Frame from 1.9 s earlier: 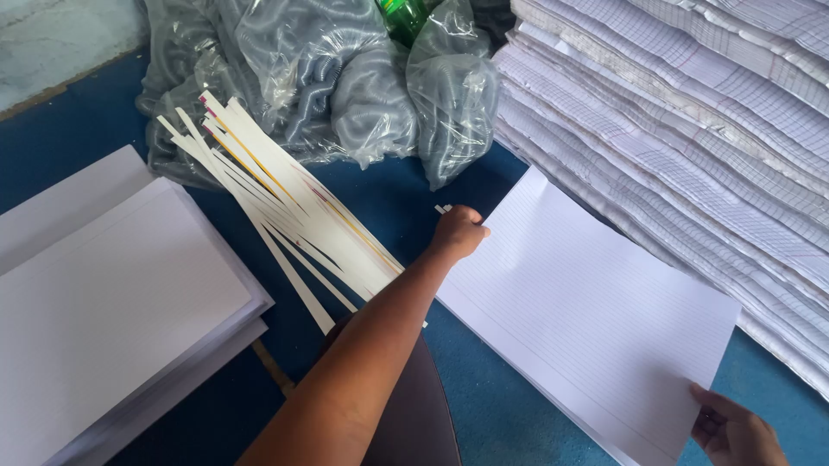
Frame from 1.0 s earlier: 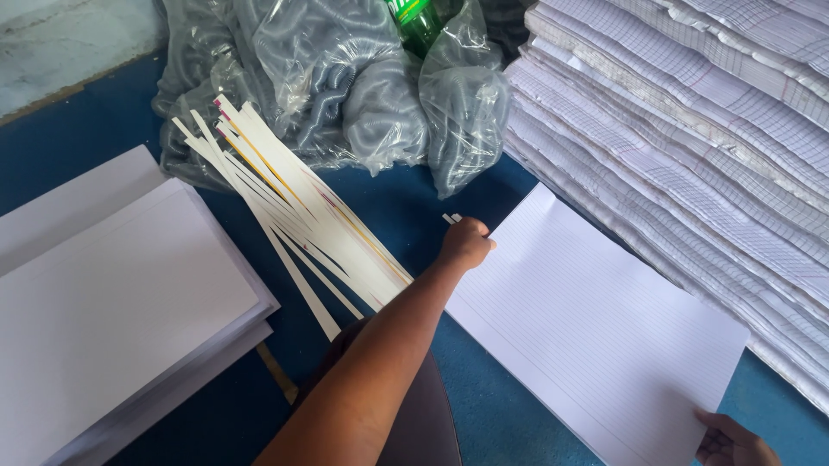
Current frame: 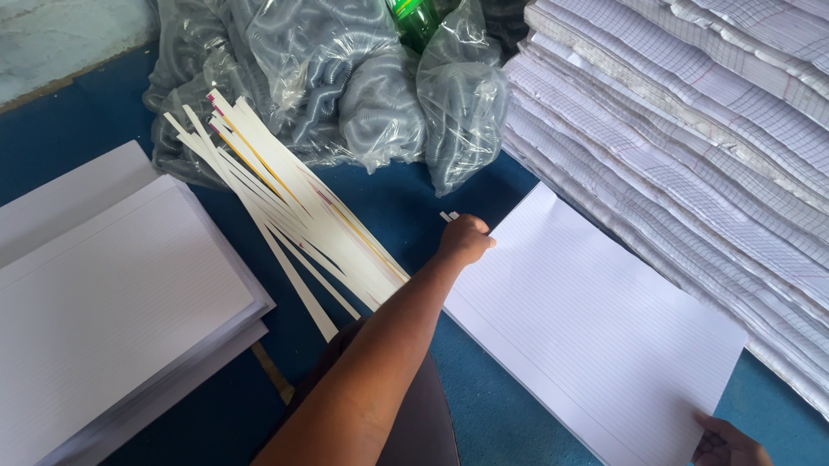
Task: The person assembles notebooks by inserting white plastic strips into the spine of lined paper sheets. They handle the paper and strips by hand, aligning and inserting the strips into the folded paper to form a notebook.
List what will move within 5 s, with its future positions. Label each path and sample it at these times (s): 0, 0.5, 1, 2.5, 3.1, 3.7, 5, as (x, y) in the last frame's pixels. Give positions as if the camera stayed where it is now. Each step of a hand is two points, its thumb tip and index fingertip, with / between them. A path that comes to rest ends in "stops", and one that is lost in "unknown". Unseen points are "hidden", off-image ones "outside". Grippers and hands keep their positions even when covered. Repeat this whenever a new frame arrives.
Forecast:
left hand: (494, 241)/(483, 230) (504, 234)/(487, 238) (505, 237)/(481, 239) (508, 390)/(579, 338) (509, 365)/(572, 324) (563, 397)/(583, 317) (369, 189)/(392, 194)
right hand: (704, 410)/(703, 410) (695, 413)/(697, 423) (702, 389)/(700, 420) (654, 284)/(670, 314) (621, 244)/(634, 246) (602, 261)/(640, 246) (407, 253)/(405, 246)

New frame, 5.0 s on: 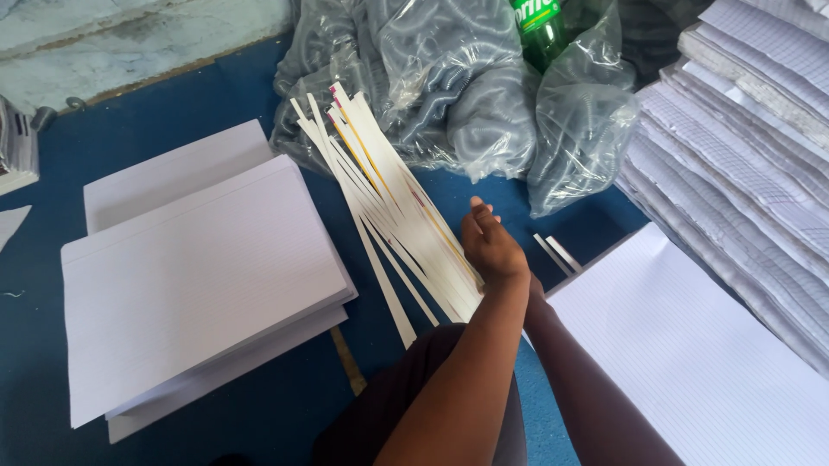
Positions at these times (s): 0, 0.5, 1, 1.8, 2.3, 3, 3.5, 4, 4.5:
long white strip: (466, 220) (467, 203) (476, 225) (577, 277) (629, 303) (694, 375) (698, 382) (702, 385) (705, 385)
left hand: (474, 203)/(492, 211) (469, 209)/(488, 215) (483, 224)/(488, 227) (535, 254)/(531, 256) (581, 298)/(582, 279) (565, 314)/(571, 303) (567, 311)/(575, 291) (568, 311)/(576, 292) (575, 309)/(561, 295)
right hand: (485, 270)/(483, 263) (496, 261)/(501, 268) (522, 249)/(522, 251) (644, 310)/(639, 307) (705, 361)/(694, 352) (809, 462)/(800, 459) outside outside outside

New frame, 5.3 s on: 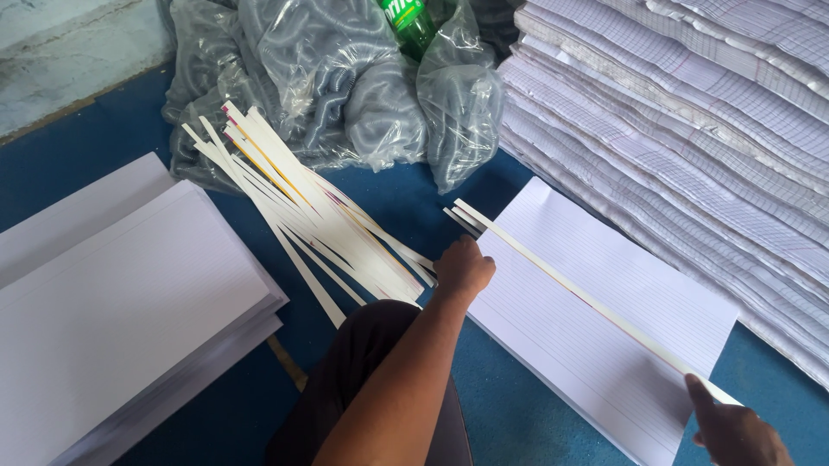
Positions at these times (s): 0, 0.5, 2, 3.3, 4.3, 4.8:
left hand: (483, 262)/(470, 256) (463, 200)/(448, 181) (270, 304)/(246, 264) (252, 266)/(244, 267) (256, 262)/(246, 290) (237, 260)/(235, 257)
right hand: (683, 398)/(691, 383) (636, 271)/(644, 312) (280, 272)/(286, 271) (276, 227)/(257, 268) (246, 246)/(262, 276) (260, 276)/(272, 301)

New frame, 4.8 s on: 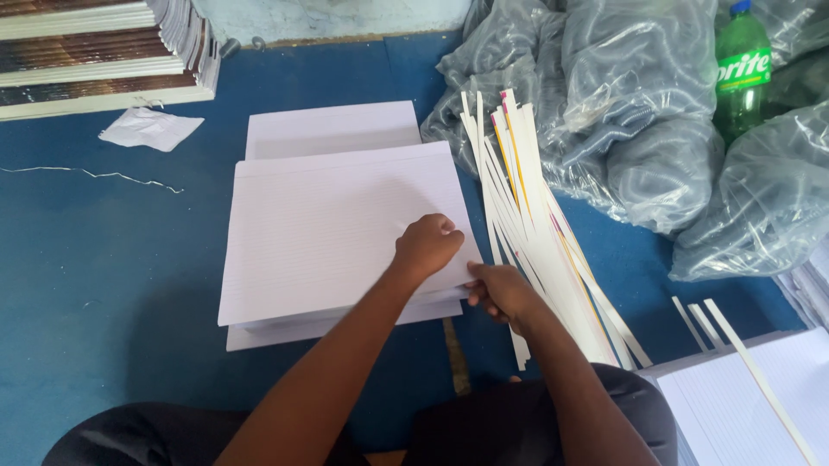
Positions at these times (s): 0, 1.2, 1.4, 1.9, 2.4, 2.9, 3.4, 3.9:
batch of lined paper sheets: (345, 233) (345, 234) (343, 231) (340, 232) (422, 202) (430, 200) stops
left hand: (456, 236)/(448, 231) (401, 194)/(431, 203) (386, 196)/(421, 202) (374, 189)/(412, 200) (338, 196)/(392, 192) (334, 197)/(386, 189) (374, 180)/(399, 184) (417, 194)/(401, 186)
right hand: (472, 263)/(468, 290) (439, 278)/(452, 280) (446, 299)/(455, 298) (454, 296)/(463, 302) (447, 308)/(461, 304) (450, 305)/(460, 303) stops

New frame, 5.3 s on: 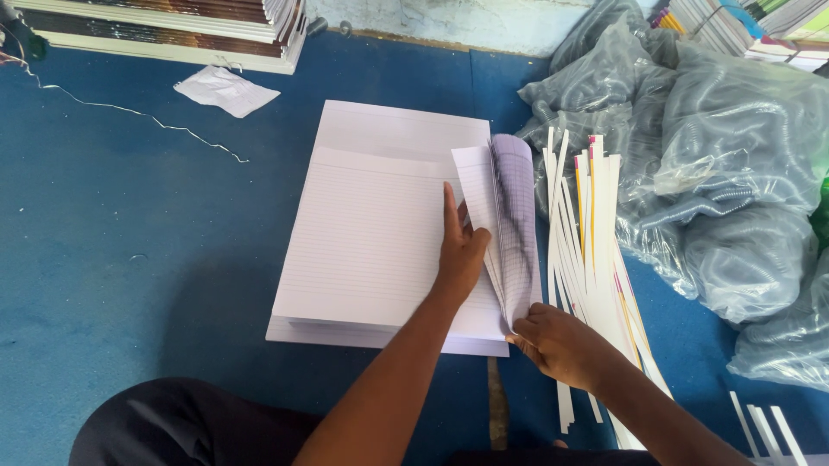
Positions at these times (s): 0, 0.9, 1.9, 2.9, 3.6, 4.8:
left hand: (483, 232)/(447, 189) (500, 227)/(487, 206) (486, 227)/(493, 209) (498, 224)/(494, 207) (504, 228)/(490, 211) (484, 233)/(491, 211)

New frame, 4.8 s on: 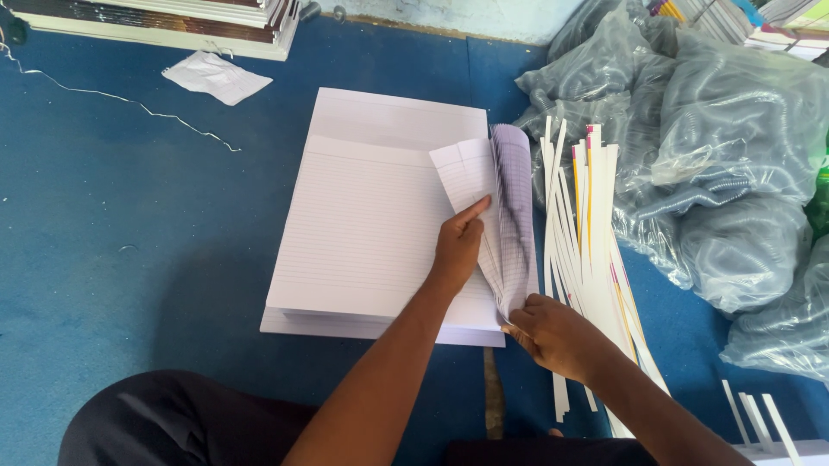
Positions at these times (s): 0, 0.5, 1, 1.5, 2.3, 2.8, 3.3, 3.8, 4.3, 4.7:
left hand: (481, 225)/(488, 202) (504, 219)/(490, 199) (482, 225)/(465, 184) (495, 208)/(490, 202) (487, 213)/(480, 190) (497, 211)/(487, 201) (497, 219)/(488, 200) (480, 225)/(487, 204) (506, 224)/(490, 201) (501, 225)/(491, 202)

